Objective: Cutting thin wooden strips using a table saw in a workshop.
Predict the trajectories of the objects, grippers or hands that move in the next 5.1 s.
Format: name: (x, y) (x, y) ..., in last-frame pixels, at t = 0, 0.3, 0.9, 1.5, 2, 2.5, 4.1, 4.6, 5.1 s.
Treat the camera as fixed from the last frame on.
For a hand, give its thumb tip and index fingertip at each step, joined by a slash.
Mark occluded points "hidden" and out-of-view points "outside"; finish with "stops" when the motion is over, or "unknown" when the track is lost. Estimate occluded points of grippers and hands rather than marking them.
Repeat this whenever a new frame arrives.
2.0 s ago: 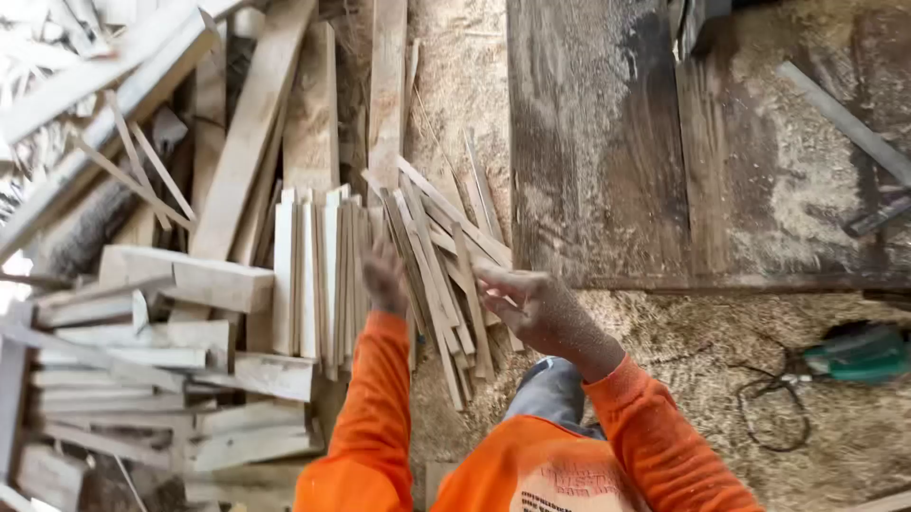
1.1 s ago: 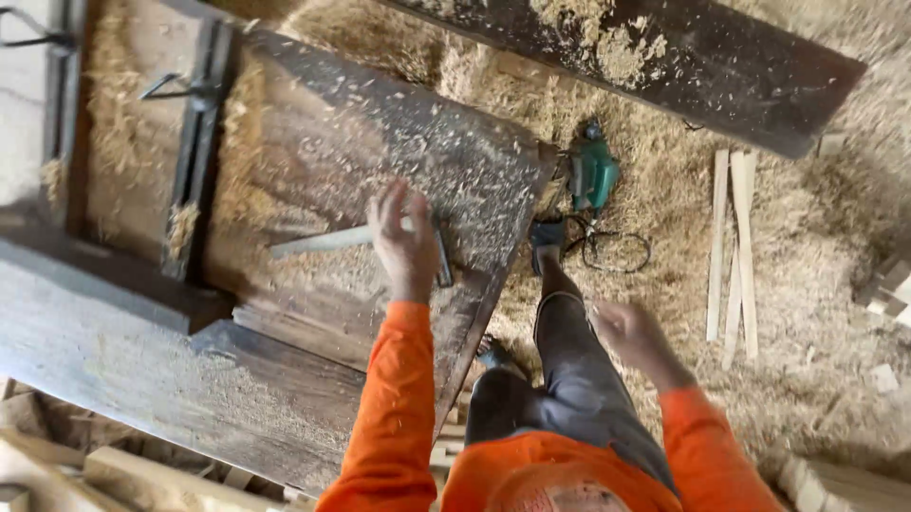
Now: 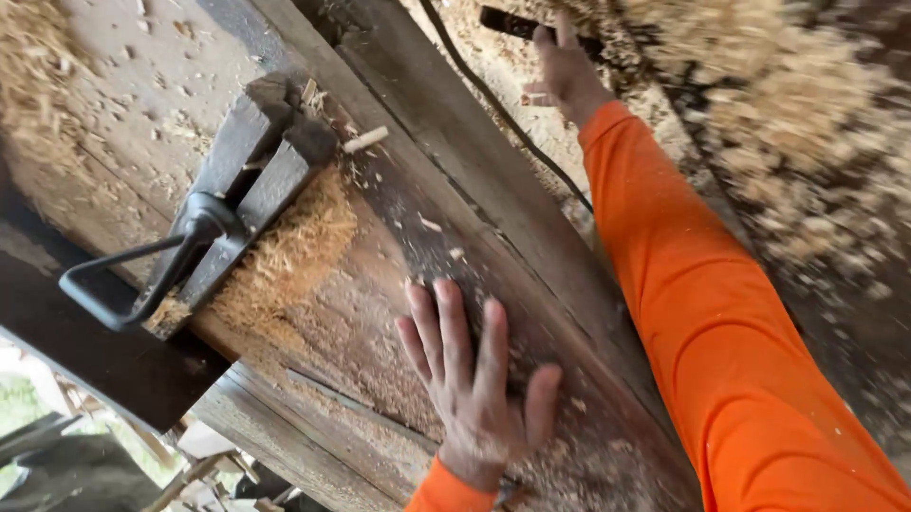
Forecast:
black claw hammer: (541, 31) (595, 35) outside outside outside outside hidden outside outside
left hand: (545, 365)/(481, 296) (592, 376)/(526, 291) (606, 334)/(579, 288) (330, 491)/(301, 486) (289, 484)/(258, 476) (284, 477)/(253, 470) (303, 481)/(276, 467) (292, 471)/(263, 463) (294, 483)/(260, 475)
right hand: (534, 34)/(561, 9) (625, 29)/(615, 25) (859, 314)/(821, 261) outside (336, 502)/(333, 479) outside/(309, 490) unknown

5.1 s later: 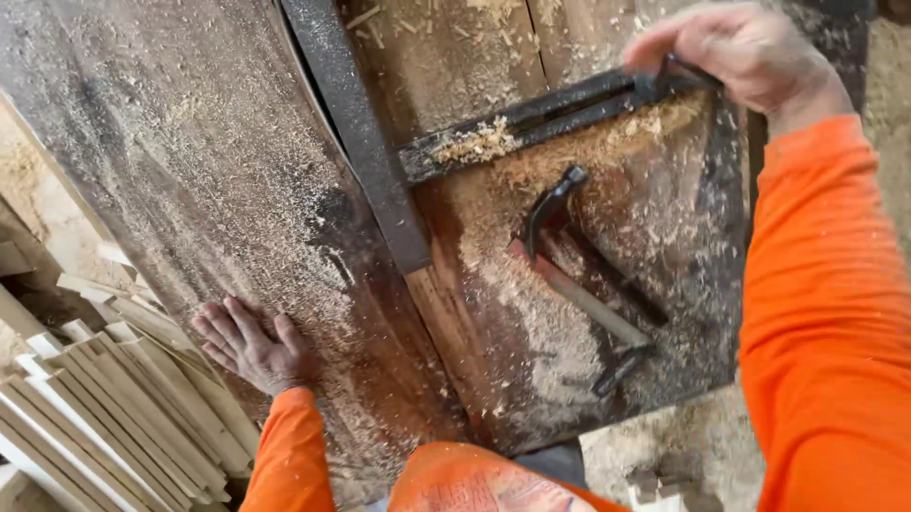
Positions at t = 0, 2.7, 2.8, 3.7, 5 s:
bundle of wooden planks: hidden hidden hidden (222, 439) (515, 307)
bunch of pale wooden boards: hidden (333, 291) (325, 295) (262, 387) (579, 253)
long pale wooden strip: hidden hidden hidden (221, 430) (641, 339)
right hand: (675, 53)/(652, 65) (293, 316)/(289, 297) (284, 325)/(283, 300) (290, 495)/(305, 468) (611, 429)/(642, 412)

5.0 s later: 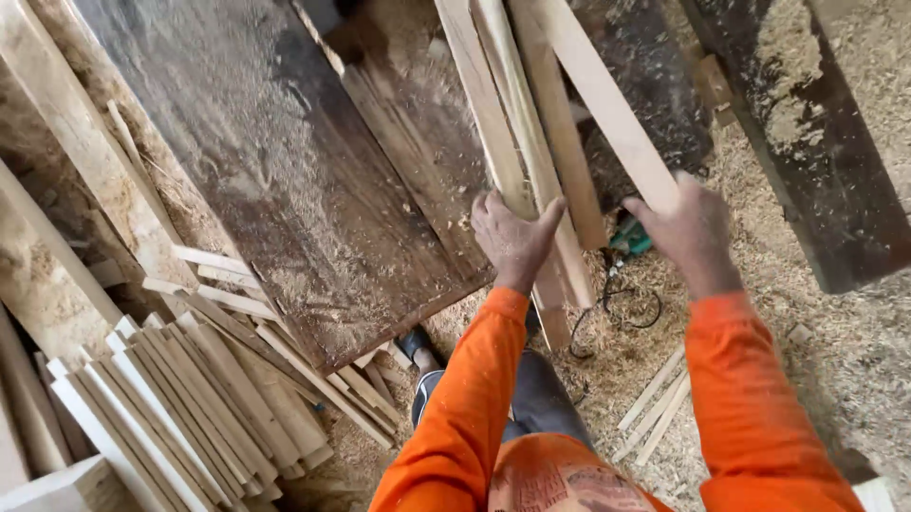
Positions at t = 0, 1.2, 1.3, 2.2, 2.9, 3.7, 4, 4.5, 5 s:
bundle of wooden planks: (515, 142) (540, 194) stops
bunch of pale wooden boards: (562, 114) (585, 171) stops
long pale wooden strip: (605, 92) (427, 299) (420, 296) (449, 251) (440, 238) (430, 208) (416, 192) (416, 190) (412, 177)
yellowish wooden strip: (530, 128) (546, 170) stops
left hand: (559, 209)/(501, 200) (431, 294)/(426, 293) (432, 293)/(420, 290) (436, 229)/(412, 203) (420, 201)/(398, 177) (403, 164)/(387, 144) (412, 183)/(392, 161) (424, 188)/(398, 166) (409, 164)/(385, 143)
right hand: (630, 205)/(658, 193) (511, 462)/(530, 422) (511, 446)/(523, 416) (512, 361)/(521, 355) (493, 333)/(499, 336) (471, 287)/(480, 282) (452, 266)/(467, 256) (437, 246)/(453, 237) (423, 221)/(437, 210)

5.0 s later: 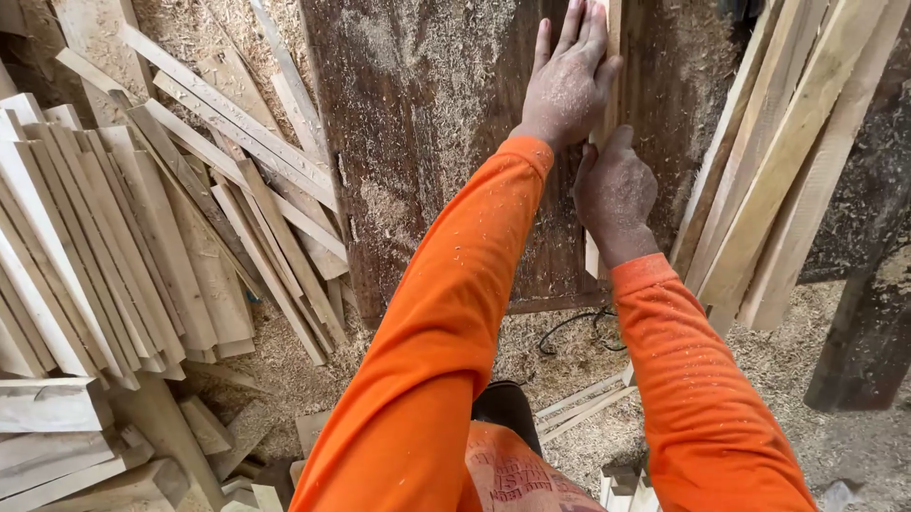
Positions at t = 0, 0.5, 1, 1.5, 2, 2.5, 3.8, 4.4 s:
long pale wooden strip: (609, 78) (606, 35) (604, 14) (601, 21) (671, 323) (654, 301) (592, 155) (602, 115)
left hand: (614, 56)/(596, 2) (613, 54)/outside (612, 39)/outside (537, 240)/(526, 197) (665, 362)/(690, 352) (672, 300)/(683, 275) (600, 153)/(588, 97) (608, 64)/(594, 4)
right hand: (589, 147)/(615, 142) (585, 109)/(618, 96) (579, 86)/(618, 70) (591, 74)/(625, 54) outside/(734, 503) (632, 446)/(649, 424) (578, 293)/(583, 284) (591, 233)/(596, 223)

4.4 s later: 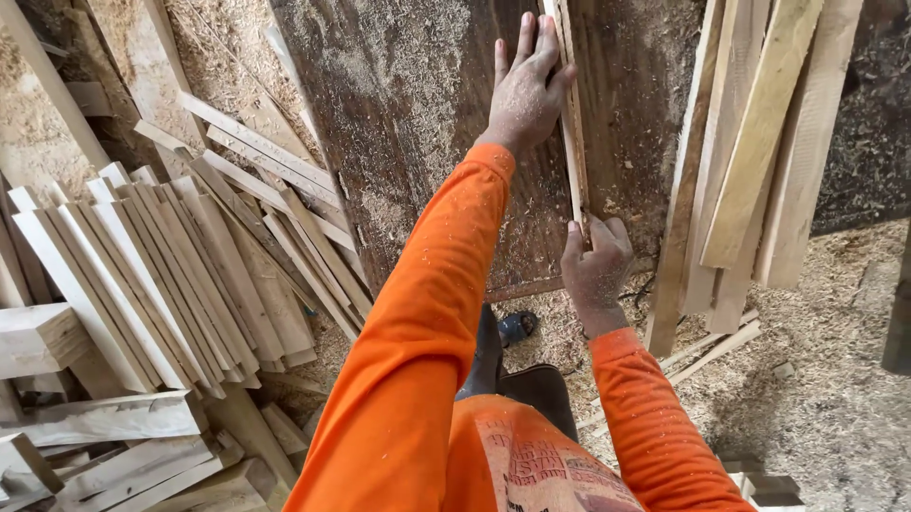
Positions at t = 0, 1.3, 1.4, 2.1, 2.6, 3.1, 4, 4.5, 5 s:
long pale wooden strip: (572, 114) (574, 66) (566, 67) (587, 250) (533, 313) (618, 328) hidden hidden hidden
thin wooden offcut: hidden hidden hidden (567, 190) (764, 439) (733, 418) stops
yellowish wooden strip: (762, 125) (762, 125) (762, 125) (762, 125) (762, 125) (762, 125) (784, 78) (771, 189) (554, 259)
left hand: (570, 67)/(548, 19) (566, 7)/outside (553, 30)/outside (590, 306)/(587, 299) (547, 348)/(554, 322) (640, 376)/(647, 365) (216, 426)/(229, 408) (455, 321)/(451, 285) (580, 300)/(585, 280)
right hand: (581, 226)/(587, 215) (548, 52)/(579, 27) (556, 27)/(581, 12) (617, 381)/(603, 378) (717, 498)/(701, 486) (654, 469)/(646, 461) (704, 224)/(800, 215) (730, 344)/(714, 335) (604, 485)/(643, 460)

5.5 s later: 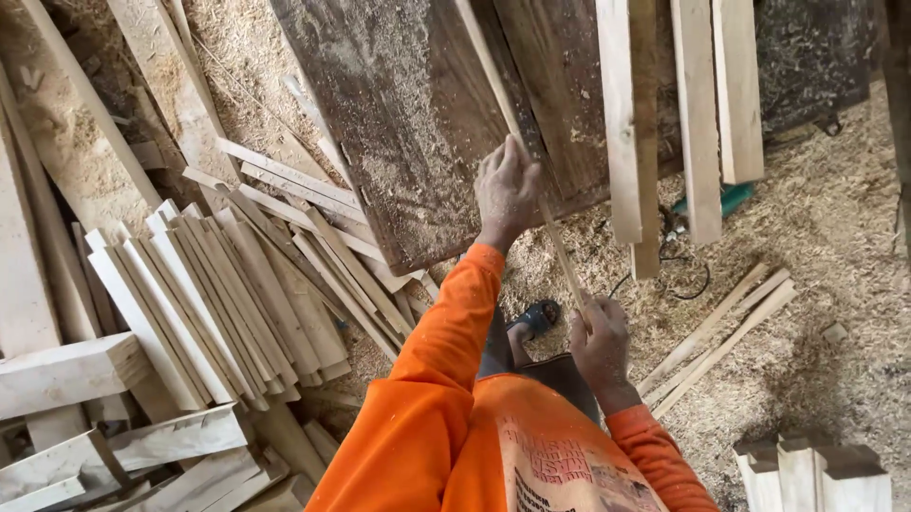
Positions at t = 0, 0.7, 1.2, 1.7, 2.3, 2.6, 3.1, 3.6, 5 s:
yellowish wooden strip: (520, 149) (540, 103) (538, 83) (531, 50) (526, 35) (529, 29) (519, 8) (594, 205) (537, 78)
left hand: (535, 164)/(506, 134) (547, 96)/(525, 60) (537, 55)/(516, 23) (527, 17)/outside (508, 26)/(490, 5) (513, 169)/(499, 145) (514, 177)/(503, 151) (627, 260)/(649, 230) (550, 88)/(523, 51)
right hand: (579, 312)/(586, 288) (576, 241)/(582, 243) (569, 199)/(573, 197) (539, 102)/(556, 99) (525, 58)/(546, 52) (523, 36)/(543, 29) (517, 23)/(535, 18) (689, 318)/(702, 322) (559, 167)/(570, 163)

